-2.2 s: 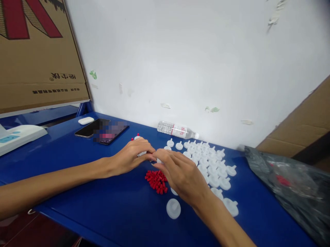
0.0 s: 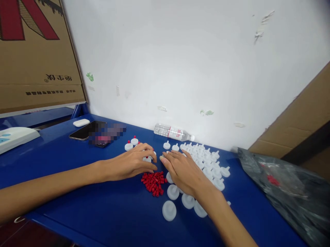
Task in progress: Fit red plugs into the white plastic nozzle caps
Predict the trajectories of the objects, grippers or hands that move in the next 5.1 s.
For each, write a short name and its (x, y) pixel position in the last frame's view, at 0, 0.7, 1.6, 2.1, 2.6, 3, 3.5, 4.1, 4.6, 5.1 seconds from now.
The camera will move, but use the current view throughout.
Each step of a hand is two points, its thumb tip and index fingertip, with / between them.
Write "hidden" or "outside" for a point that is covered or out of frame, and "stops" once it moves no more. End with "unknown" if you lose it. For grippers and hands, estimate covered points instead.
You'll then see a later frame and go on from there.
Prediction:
white plastic nozzle cap: hidden hidden hidden hidden (167, 155) (164, 156) (162, 158) (160, 158) (155, 158) (160, 160)
small red plug: hidden hidden (147, 171) (148, 168) (151, 158) (153, 150) (152, 151) (152, 153) (153, 152) (155, 152)
left hand: (151, 170)/(157, 172) (151, 165)/(152, 168) (146, 173)/(146, 173) (146, 169)/(147, 170) (151, 159)/(147, 162) (150, 158)/(155, 158) (150, 156)/(156, 154) (151, 156)/(154, 154) (147, 155)/(147, 165) (149, 155)/(154, 154)
right hand: (163, 160)/(160, 155) (163, 160)/(161, 157) (163, 161)/(162, 157) (163, 159)/(161, 156) (164, 157)/(163, 153) (164, 159)/(158, 149) (163, 163)/(156, 147) (161, 161)/(155, 155) (159, 163)/(152, 165) (158, 162)/(157, 161)

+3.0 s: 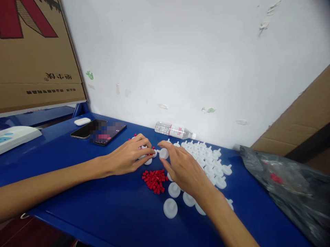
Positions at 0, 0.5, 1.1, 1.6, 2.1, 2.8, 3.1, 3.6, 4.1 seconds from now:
white plastic nozzle cap: (164, 154) (163, 156) (161, 156) (155, 156) (160, 158) stops
small red plug: (153, 148) (153, 149) (152, 151) (154, 150) (155, 150) (160, 153) stops
left hand: (150, 156)/(155, 156) (150, 154)/(156, 152) (151, 154)/(155, 152) (148, 153)/(148, 163) (150, 153)/(154, 152) (149, 159)/(155, 159) (150, 161)/(155, 162) (150, 168)/(154, 171) (149, 168)/(151, 173)
right hand: (165, 157)/(158, 147) (163, 161)/(157, 145) (161, 159)/(156, 153) (160, 161)/(153, 163) (159, 160)/(157, 159) (165, 156)/(159, 154) (174, 149)/(172, 141) (173, 149)/(173, 142) (173, 151)/(170, 154)

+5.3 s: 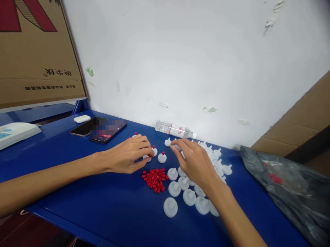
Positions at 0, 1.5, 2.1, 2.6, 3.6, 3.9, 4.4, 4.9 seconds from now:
white plastic nozzle cap: (176, 148) (161, 154) (158, 162) (155, 168) hidden hidden hidden hidden
small red plug: (150, 157) (154, 150) hidden hidden hidden hidden hidden (156, 159)
left hand: (149, 158)/(152, 159) (151, 153)/(157, 150) (148, 151)/(152, 158) (150, 156)/(153, 165) (152, 156)/(160, 158) (152, 155)/(160, 154) (151, 154)/(163, 151) (153, 157)/(158, 156)
right hand: (173, 148)/(171, 146) (162, 157)/(154, 147) (163, 157)/(151, 148) (158, 161)/(146, 156) (162, 155)/(152, 146) (166, 153)/(156, 149) (163, 154)/(159, 149) (161, 155)/(155, 150)

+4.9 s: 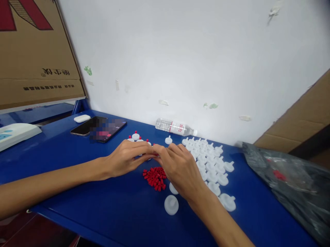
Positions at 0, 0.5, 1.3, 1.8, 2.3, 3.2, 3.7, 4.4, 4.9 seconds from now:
white plastic nozzle cap: hidden hidden hidden hidden hidden (160, 149) (156, 152) (151, 155) (151, 154)
left hand: (152, 155)/(157, 154) (152, 157)/(157, 155) (152, 156)/(157, 157) (152, 155)/(156, 157) (151, 155)/(158, 157) (156, 162)/(163, 139) (154, 167)/(162, 156) (144, 168)/(155, 163) (145, 168)/(155, 163)
right hand: (160, 153)/(154, 148) (160, 152)/(153, 148) (161, 154)/(150, 142) (162, 153)/(150, 141) (162, 153)/(150, 141) (155, 159)/(150, 153) (152, 163)/(147, 161) stops

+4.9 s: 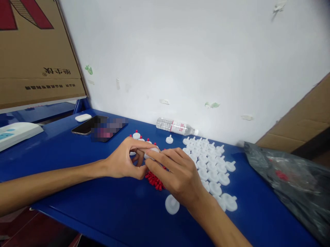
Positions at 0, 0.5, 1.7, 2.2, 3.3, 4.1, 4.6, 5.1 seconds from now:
white plastic nozzle cap: (152, 153) (151, 148) (161, 155) stops
white plastic nozzle cap: (170, 140) (170, 140) (170, 140) (172, 135) (166, 153) (157, 153) (156, 154) (132, 169)
left hand: (145, 167)/(156, 162) (153, 158)/(158, 147) (149, 158)/(156, 161) (146, 164)/(151, 170) (151, 154)/(154, 153) (153, 155)/(158, 150) (152, 154)/(155, 158) (144, 156)/(146, 158)
right hand: (153, 160)/(148, 162) (162, 153)/(151, 150) (166, 141)/(166, 139) (169, 137)/(170, 131) (169, 158)/(160, 150) (165, 158)/(158, 156) (161, 160)/(157, 162) (171, 158)/(176, 162)

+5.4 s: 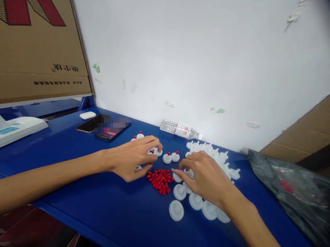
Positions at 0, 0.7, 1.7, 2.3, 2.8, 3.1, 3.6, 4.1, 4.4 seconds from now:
white plastic nozzle cap: (167, 158) (167, 158) (167, 158) (167, 158) (167, 158) (167, 158) (167, 158) (167, 157) (165, 152)
white plastic nozzle cap: (177, 176) (178, 173) (176, 159) (174, 161) (168, 160) (168, 161) (185, 158) (183, 161) (176, 161)
small red plug: hidden (151, 173) hidden hidden (161, 156) (169, 155) (180, 154) (184, 156) (178, 157)
left hand: (149, 166)/(151, 166) (150, 173)/(149, 172) (155, 156)/(167, 157) (157, 162)/(169, 161) (159, 156)/(162, 157) (159, 156)/(162, 159) (158, 162)/(166, 161) (158, 176)/(178, 167) (158, 170)/(173, 161)
right hand: (175, 170)/(181, 171) (177, 172)/(179, 167) (175, 164)/(174, 153) (172, 166)/(171, 158) (167, 165)/(166, 153) (166, 164)/(163, 153) (183, 155)/(181, 154) (186, 157)/(184, 157) (182, 157)/(178, 151)

